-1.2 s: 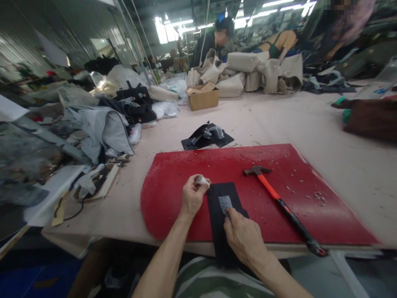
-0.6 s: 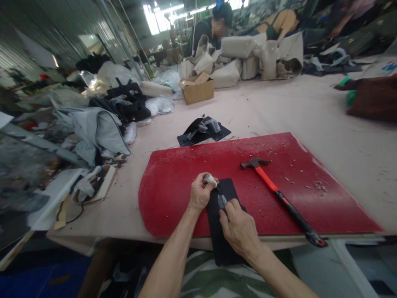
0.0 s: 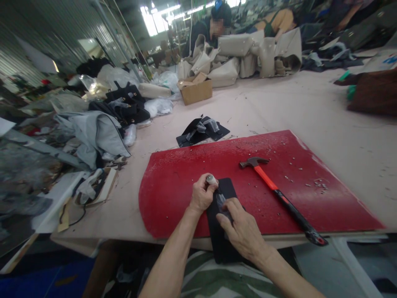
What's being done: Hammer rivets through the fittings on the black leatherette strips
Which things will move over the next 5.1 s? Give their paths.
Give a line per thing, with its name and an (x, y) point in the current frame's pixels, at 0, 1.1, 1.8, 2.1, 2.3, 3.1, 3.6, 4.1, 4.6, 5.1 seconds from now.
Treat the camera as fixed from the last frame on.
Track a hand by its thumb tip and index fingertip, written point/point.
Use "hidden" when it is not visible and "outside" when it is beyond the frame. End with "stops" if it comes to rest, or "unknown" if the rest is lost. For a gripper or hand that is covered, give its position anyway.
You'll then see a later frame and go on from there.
claw hammer with red and black handle: (277, 191) (294, 173) (261, 189) (270, 187) (270, 187) (270, 187) (270, 187) (273, 192) (294, 187) (275, 200)
metal rivet punch: (211, 180) (217, 182) (218, 184) (206, 175) (185, 162) (212, 180) (215, 182) (219, 184) stops
black leatherette strip with plastic-wrapped fitting: (223, 219) (228, 221) (230, 223) (221, 218) (223, 213) (228, 222) (229, 222) (233, 226) stops
left hand: (216, 183)/(214, 177) (220, 189)/(222, 183) (221, 190)/(222, 185) (211, 176)/(209, 173) (197, 166)/(193, 161) (218, 184)/(215, 179) (220, 187)/(217, 181) (222, 190)/(222, 187) stops
right hand: (223, 209)/(224, 210) (274, 183)/(283, 192) (251, 201)/(240, 190) (223, 213)/(218, 210) (221, 199)/(222, 194) (215, 206)/(220, 201) (218, 208)/(221, 199) (268, 192)/(269, 195) (281, 195)/(291, 202) (271, 203)/(275, 207)

